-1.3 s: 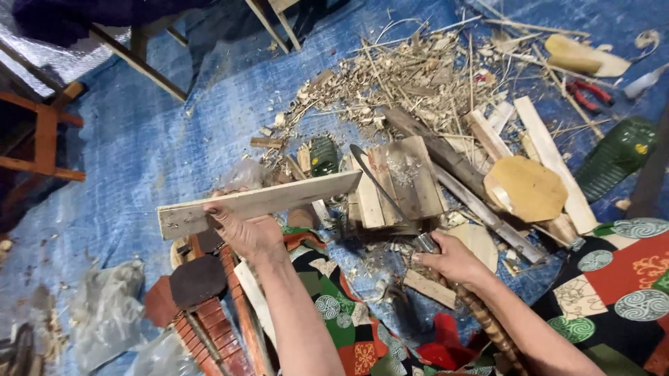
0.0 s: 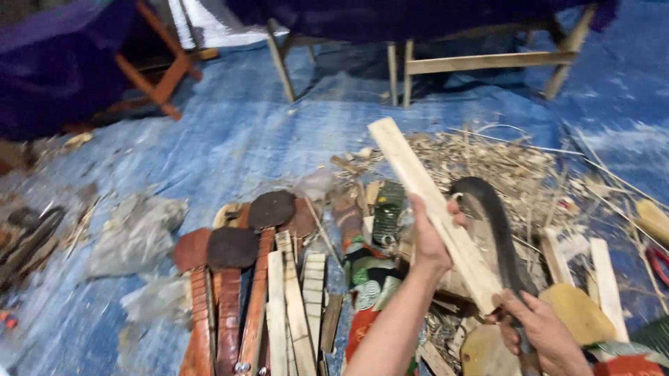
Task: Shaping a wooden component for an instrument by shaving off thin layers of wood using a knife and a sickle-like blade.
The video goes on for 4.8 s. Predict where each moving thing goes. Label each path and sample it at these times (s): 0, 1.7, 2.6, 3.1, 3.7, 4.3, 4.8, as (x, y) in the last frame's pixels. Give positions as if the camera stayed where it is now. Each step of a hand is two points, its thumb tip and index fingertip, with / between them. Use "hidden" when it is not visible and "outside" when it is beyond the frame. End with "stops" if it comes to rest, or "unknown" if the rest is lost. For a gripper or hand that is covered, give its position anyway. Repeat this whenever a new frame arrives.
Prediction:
pale flat wooden plank: (437, 217) (486, 238) (482, 245) (491, 253) (482, 268) (480, 265) (476, 263)
curved sickle with wooden handle: (515, 287) (467, 310) (458, 333) (465, 336) (508, 292) (483, 327) (485, 326)
left hand: (405, 198)/(443, 188) (482, 230)/(490, 224) (476, 238)/(482, 227) (481, 250)/(487, 233) (471, 262)/(476, 260) (474, 255)/(479, 243) (463, 238)/(479, 244)
right hand: (506, 294)/(496, 303) (495, 329)/(484, 318) (479, 351)/(456, 331) (492, 351)/(467, 327) (526, 312)/(506, 290) (500, 340)/(475, 323) (504, 342)/(480, 318)

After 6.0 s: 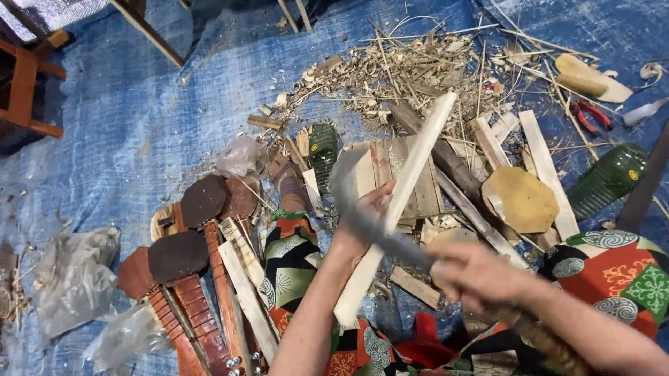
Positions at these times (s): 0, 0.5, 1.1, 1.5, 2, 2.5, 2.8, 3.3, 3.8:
pale flat wooden plank: (397, 207) (399, 210) (395, 216) (405, 212) (418, 219) (411, 229) (382, 203) (339, 182) (357, 170)
curved sickle with wooden handle: (418, 257) (419, 255) (471, 193) (430, 263) (429, 254) (493, 161) (554, 162) (466, 207) (455, 222)
left hand: (389, 204)/(397, 186) (385, 186)/(398, 188) (392, 207)/(398, 189) (397, 200)/(403, 182) (401, 204)/(416, 193) (411, 210)/(411, 191) (386, 196)/(366, 171) (359, 188)/(358, 165) (375, 184)/(364, 176)
right hand: (437, 271)/(412, 253) (438, 269)/(415, 252) (478, 206)/(464, 184) (438, 274)/(425, 214) (439, 266)/(417, 227) (503, 197)/(499, 152) (551, 168)/(545, 154) (460, 226)/(462, 220) (449, 237)/(448, 223)

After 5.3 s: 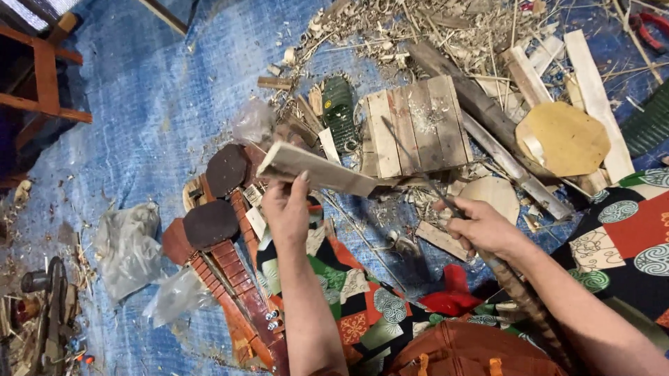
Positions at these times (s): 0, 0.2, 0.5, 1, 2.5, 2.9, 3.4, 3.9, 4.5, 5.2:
pale flat wooden plank: (317, 170) (320, 189) (328, 216) (331, 218) (331, 214) (334, 199) (323, 218) stops
curved sickle with wooden handle: (444, 201) (423, 217) (403, 245) (383, 270) (391, 241) (391, 239) (374, 255) (368, 261) (373, 261) (367, 263)
left hand: (308, 175)/(308, 176) (309, 198)/(308, 195) (317, 231)/(306, 220) (307, 244)/(299, 234) (308, 224)/(298, 216) (303, 197)/(306, 181) (300, 236)/(296, 230) (293, 235)/(284, 235) (289, 232)/(288, 232) (279, 224)/(285, 223)
right hand: (452, 227)/(437, 210) (425, 238)/(413, 220) (406, 267)/(401, 238) (387, 287)/(372, 268) (395, 260)/(397, 240) (391, 253)/(392, 253) (378, 275)/(380, 263) (370, 288)/(374, 283) (378, 279)/(381, 274) (369, 283)/(376, 276)

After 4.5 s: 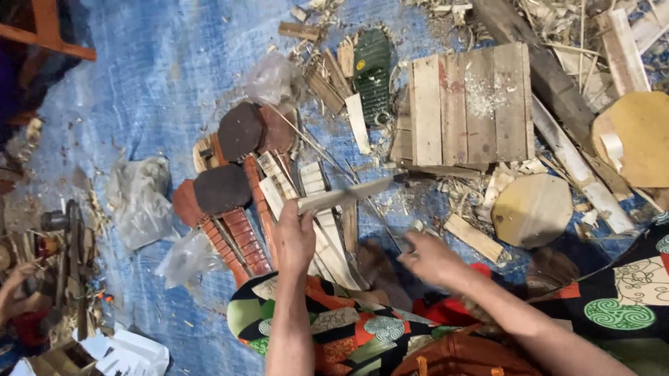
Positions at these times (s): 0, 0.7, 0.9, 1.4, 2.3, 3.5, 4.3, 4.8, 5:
curved sickle with wooden handle: (399, 243) (393, 247) (402, 234) (390, 253) (403, 247) (394, 256) (400, 247) (392, 262) (398, 250)
left hand: (311, 209)/(311, 209) (301, 198)/(307, 195) (297, 199)/(307, 195) (291, 201)/(301, 198) (290, 198)/(301, 197) (295, 207)/(301, 202) (302, 207)/(307, 197) (299, 207)/(304, 207) (300, 208)/(305, 209)
right hand: (403, 265)/(407, 257) (394, 270)/(401, 260) (404, 252)/(407, 244) (392, 278)/(397, 271) (402, 267)/(410, 264) (389, 274)/(396, 273) (400, 268)/(408, 264) (390, 290)/(397, 286) (397, 273)/(404, 268)

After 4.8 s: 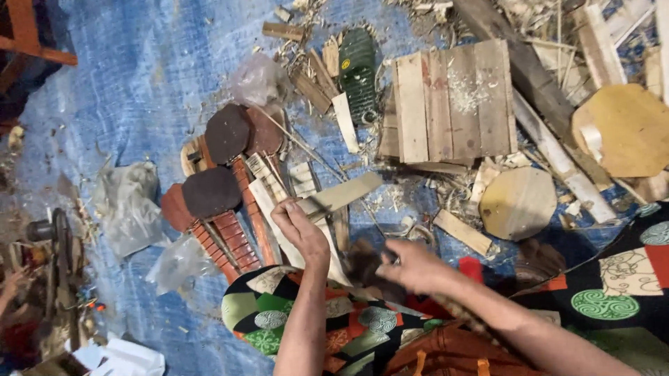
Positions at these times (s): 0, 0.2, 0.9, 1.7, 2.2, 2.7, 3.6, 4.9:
pale flat wooden plank: (334, 197) (335, 195) (332, 197) (337, 196) (332, 196) (332, 198) (330, 192) (297, 222)
curved sickle with wooden handle: (385, 252) (391, 240) (384, 249) (386, 247) (384, 254) (402, 233) (410, 229) (401, 222)
left hand: (289, 203)/(294, 203) (290, 204)/(296, 204) (287, 203)/(292, 204) (288, 205)/(293, 205) (286, 203)/(292, 206) (291, 201)/(297, 204) (281, 195)/(288, 189) (145, 263)/(157, 241)
right hand: (384, 279)/(391, 275) (390, 262)/(397, 257) (383, 263)/(390, 261) (383, 264)/(390, 262) (379, 274)/(388, 272) (398, 253)/(408, 233) (404, 251)/(415, 226) (399, 228)/(411, 218)

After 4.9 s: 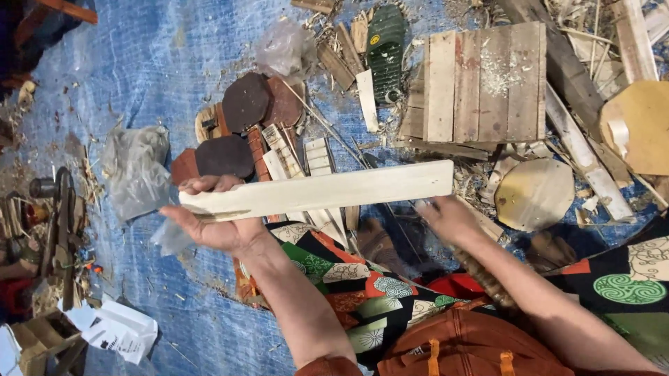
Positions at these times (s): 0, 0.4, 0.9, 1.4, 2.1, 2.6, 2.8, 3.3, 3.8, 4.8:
pale flat wooden plank: (318, 191) (338, 189) (299, 179) (322, 177) (305, 173) (298, 182) (296, 187) (316, 180) (304, 181) (382, 169)
curved sickle with wooden handle: (418, 206) (423, 212) (428, 206) (415, 240) (427, 222) (408, 245) (436, 215) (418, 238) (410, 241) (452, 227)
left hand: (163, 211)/(178, 190) (196, 197)/(212, 175) (210, 166)/(207, 151) (251, 172)/(254, 153) (213, 180)/(220, 161) (209, 191)/(214, 173) (204, 204)/(209, 184) (228, 187)/(235, 169) (220, 188)/(224, 169) (238, 159)/(262, 119)
right hand: (415, 210)/(426, 204) (461, 180)/(453, 174) (429, 238)/(436, 202) (414, 262)/(413, 242) (421, 243)/(425, 220) (406, 273)/(407, 254) (435, 237)/(440, 214) (414, 264)/(414, 240) (411, 268)/(409, 250) (508, 167)/(498, 155)

